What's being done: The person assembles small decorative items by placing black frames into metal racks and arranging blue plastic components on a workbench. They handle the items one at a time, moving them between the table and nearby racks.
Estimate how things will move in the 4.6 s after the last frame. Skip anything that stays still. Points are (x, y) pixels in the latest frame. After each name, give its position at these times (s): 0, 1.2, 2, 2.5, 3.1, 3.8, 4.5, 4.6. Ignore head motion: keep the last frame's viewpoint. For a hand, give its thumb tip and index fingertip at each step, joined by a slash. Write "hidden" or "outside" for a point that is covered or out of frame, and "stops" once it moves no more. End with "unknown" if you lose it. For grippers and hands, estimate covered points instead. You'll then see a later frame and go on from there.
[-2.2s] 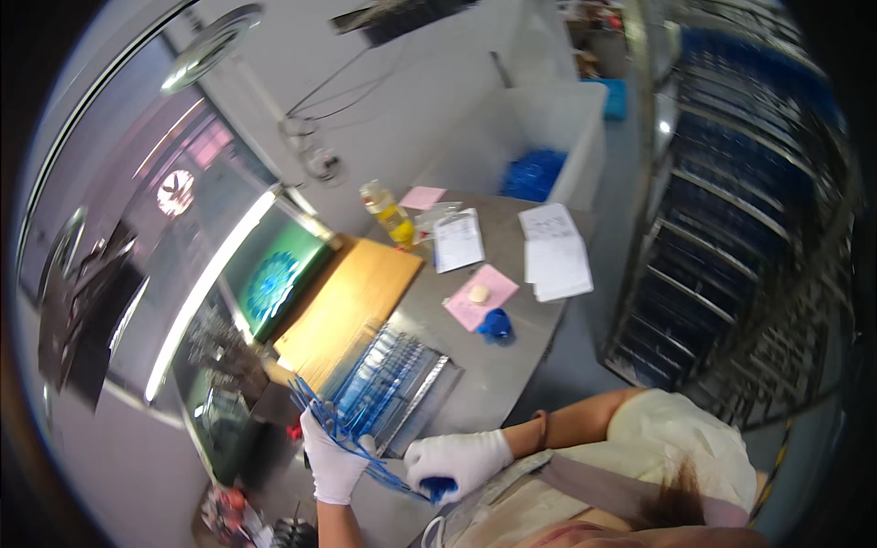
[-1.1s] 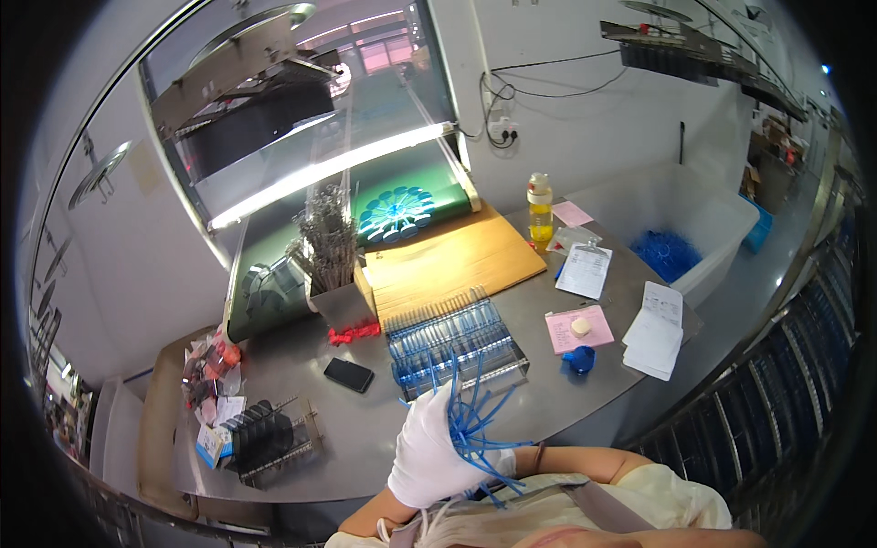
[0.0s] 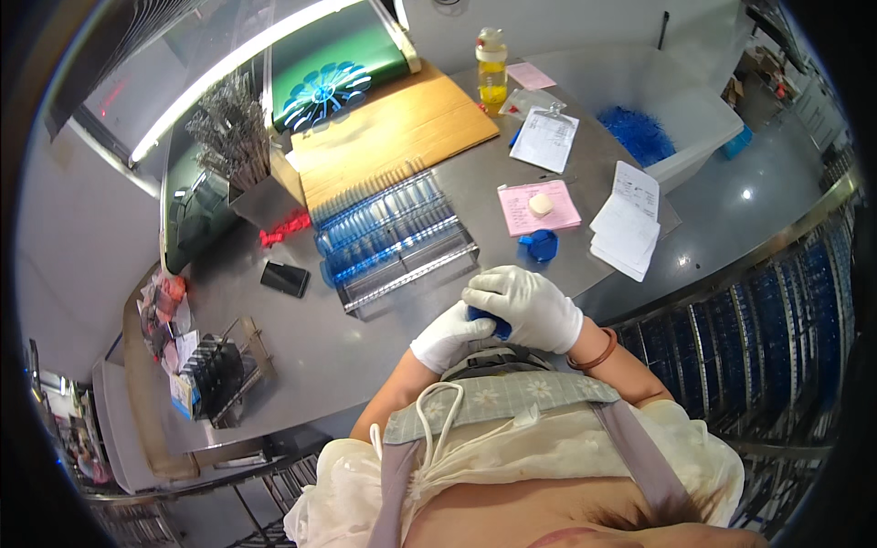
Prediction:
large stack of blue lenses: (493, 322) (343, 290) (365, 293) (379, 286) hidden hidden hidden hidden
small stack of blue lenses: hidden (334, 346) (377, 338) (400, 328) (446, 231) (469, 242) hidden hidden
left hand: (491, 327)/(505, 294) (364, 344)/(332, 321) (394, 346)/(373, 313) (419, 333)/(400, 298) (423, 297)/(414, 243) (387, 305)/(371, 258) (422, 280)/(412, 231) (406, 263)/(396, 219)
right hand: (487, 319)/(467, 299) (355, 303)/(348, 275) (400, 299)/(377, 257) (428, 267)/(420, 233) (445, 237)/(436, 218) (477, 259)/(455, 225) (465, 263)/(439, 212) (431, 282)/(405, 242)

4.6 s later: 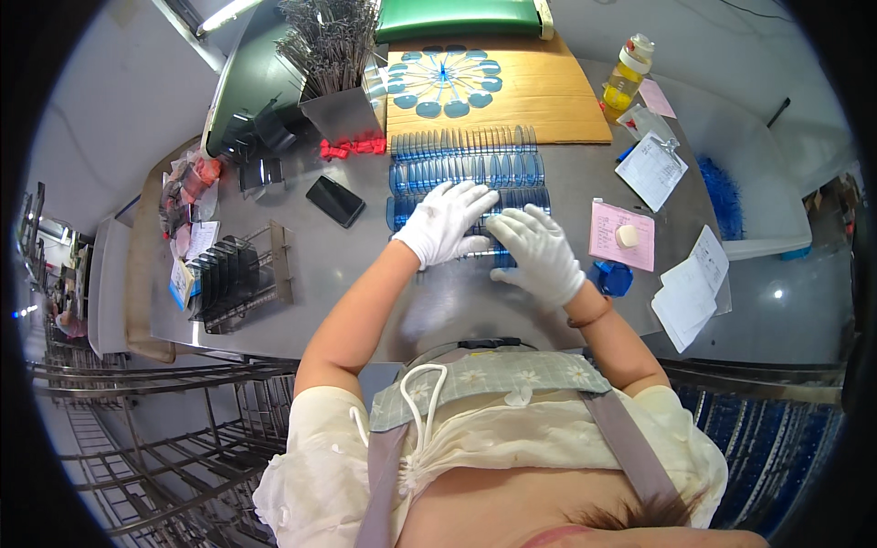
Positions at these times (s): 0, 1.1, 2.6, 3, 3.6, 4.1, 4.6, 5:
thin metal wire rod: hidden (279, 29) (395, 248) (364, 246) (370, 247) (374, 246) (463, 241) hidden
left hand: (481, 241)/(488, 191) (258, 47)/(263, 38) (384, 243)/(384, 243) (319, 243)/(322, 242) (334, 244)/(339, 245) (338, 238)/(342, 239) (418, 254)/(403, 238) (414, 255)/(410, 255)
right hand: (501, 273)/(495, 223) (506, 240)/(515, 199) (403, 252)/(391, 214) (476, 241)/(455, 207) (468, 238)/(454, 201) (464, 235)/(451, 200) (520, 189)/(524, 155) (499, 285)/(487, 270)

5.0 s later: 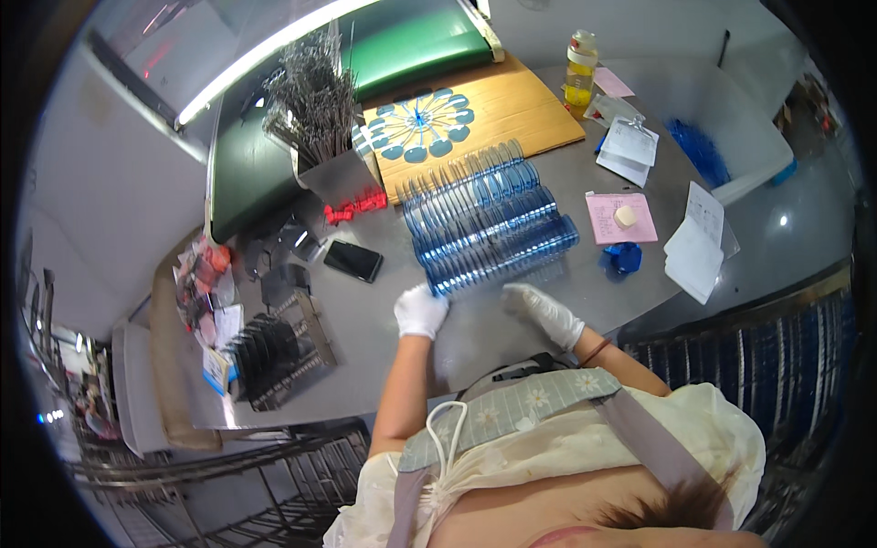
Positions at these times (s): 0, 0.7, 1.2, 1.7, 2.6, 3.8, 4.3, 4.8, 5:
metal rack of blue lenses: (485, 222) (601, 413) (617, 457) (609, 468) (610, 467) hidden hidden hidden hidden
bare slotted metal rack: hidden hidden hidden hidden hidden (646, 468) (610, 447) (571, 354) (470, 319)
left hand: (440, 291)/(436, 293) (458, 407)/(467, 389) (534, 362)/(556, 338) (550, 365)/(549, 332) (551, 367)/(547, 334) (561, 370)/(556, 337) (560, 378)/(566, 350) (518, 421)/(532, 372) (457, 399)/(451, 350)
right hand: (525, 295)/(511, 286) (615, 415)/(603, 404) (606, 459)/(605, 465) (618, 475)/(620, 472) (611, 478)/(613, 477) (656, 475)/(666, 472) (605, 469)/(603, 462) (554, 371)/(561, 320) (532, 280)/(519, 272)

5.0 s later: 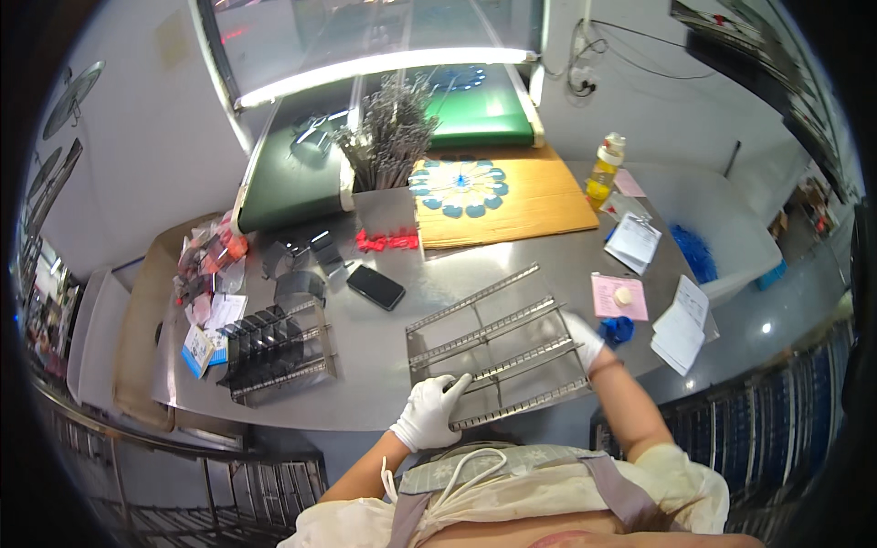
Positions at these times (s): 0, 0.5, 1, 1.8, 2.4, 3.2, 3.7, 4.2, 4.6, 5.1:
bare slotted metal rack: (493, 351) (487, 325) (500, 319) stops
wheel of blue lenses on a sprue: (459, 184) (461, 186) (485, 211) (517, 300) (511, 305) stops
sprue with dark visor lenses: (302, 266) (302, 266) (302, 266) (317, 261) (322, 256) (281, 233) (227, 232) (229, 185) (226, 279) (194, 308)
single dark visor lens: hidden hidden hidden hidden hidden hidden hidden (270, 151) (275, 306) (348, 325)
metal rack of dark visor lenses: (278, 351) (278, 351) (278, 351) (278, 351) (288, 344) (305, 365) stops
left hand: (461, 426)/(469, 377) (488, 372)/(493, 357) (367, 319)/(368, 305) (299, 302)/(310, 263) (305, 293)/(305, 255) (290, 275)/(278, 246) (247, 308)/(217, 276) (213, 306)/(157, 305) (225, 291)/(214, 256) (200, 305)/(181, 290)
right hand: (544, 333)/(533, 325) (459, 199)/(467, 201) (495, 218)/(498, 216) (533, 325)/(540, 322) (337, 375)/(333, 368) (379, 346)/(373, 333) (276, 245)/(245, 196) (255, 170)/(268, 89) (275, 325)/(270, 283) (354, 337)/(363, 333)

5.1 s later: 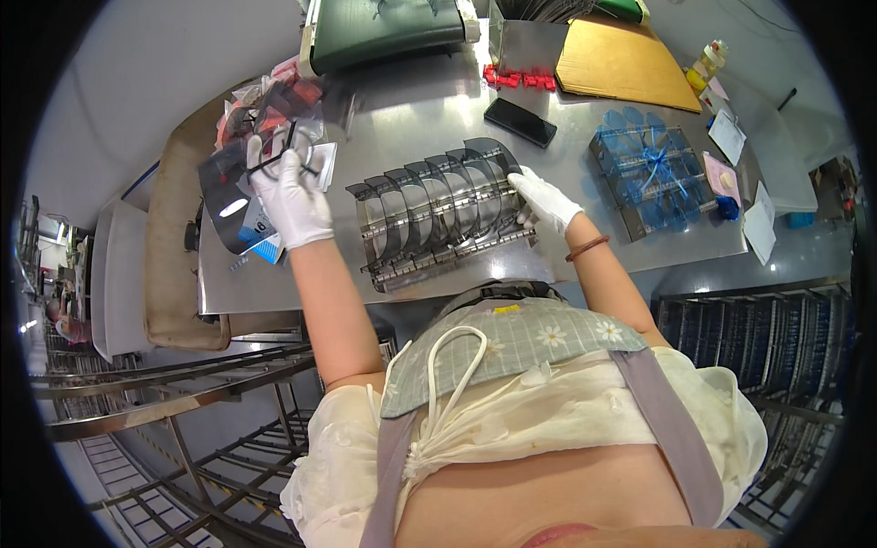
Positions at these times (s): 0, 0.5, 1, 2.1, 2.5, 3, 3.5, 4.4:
sprue with dark visor lenses: (281, 162) (288, 207) stops
thin metal wire rod: hidden hidden hidden outside (216, 180) (297, 234) (306, 239) (342, 229)
left hand: (295, 153)/(256, 141) (283, 211)/(289, 211) (314, 101)/(298, 83) outside (150, 230)/(153, 220) (271, 236)/(265, 233) (279, 245)/(272, 244) (325, 234)/(321, 238)
right hand: (512, 179)/(508, 175) (506, 184)/(522, 174) (444, 181)/(460, 132) (437, 197)/(448, 150) (445, 186)/(459, 153) (372, 183)/(385, 160) (374, 206)/(388, 185) (380, 200)/(389, 179)

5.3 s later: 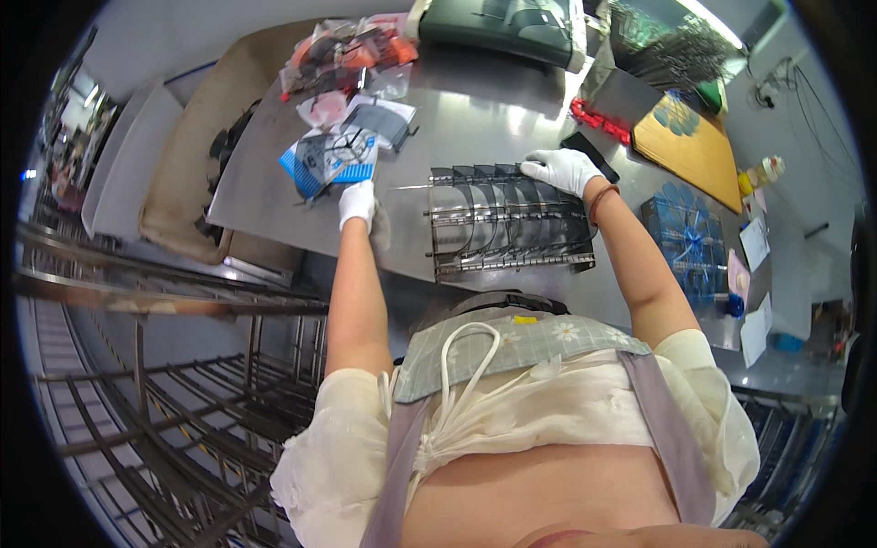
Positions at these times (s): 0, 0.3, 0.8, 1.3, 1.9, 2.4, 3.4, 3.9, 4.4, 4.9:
metal rack of dark visor lenses: (510, 219) (510, 219) (508, 221) (504, 215) (513, 189) stops
thin metal wire rod: (408, 188) (432, 191) hidden hidden hidden hidden hidden hidden hidden hidden
thin metal wire rod: hidden hidden hidden hidden (631, 33) outside (354, 243) (403, 234) (442, 236) (500, 229)
left hand: (365, 181)/(372, 193) (384, 194)/(380, 198) (428, 179)/(418, 172) (424, 192)/(416, 181) (632, 44)/(624, 20) outside (325, 241)/(317, 237) (369, 235)/(364, 235) (426, 231)/(424, 225) (441, 253)/(416, 247)
right hand: (521, 167)/(533, 162) (522, 172)/(534, 164) (558, 140)/(550, 134) (553, 157)/(556, 175) (523, 196)/(531, 159) (523, 183)/(530, 149) (462, 183)/(466, 143) (460, 184)/(467, 141) (460, 185)/(465, 142) (533, 166)/(544, 131)

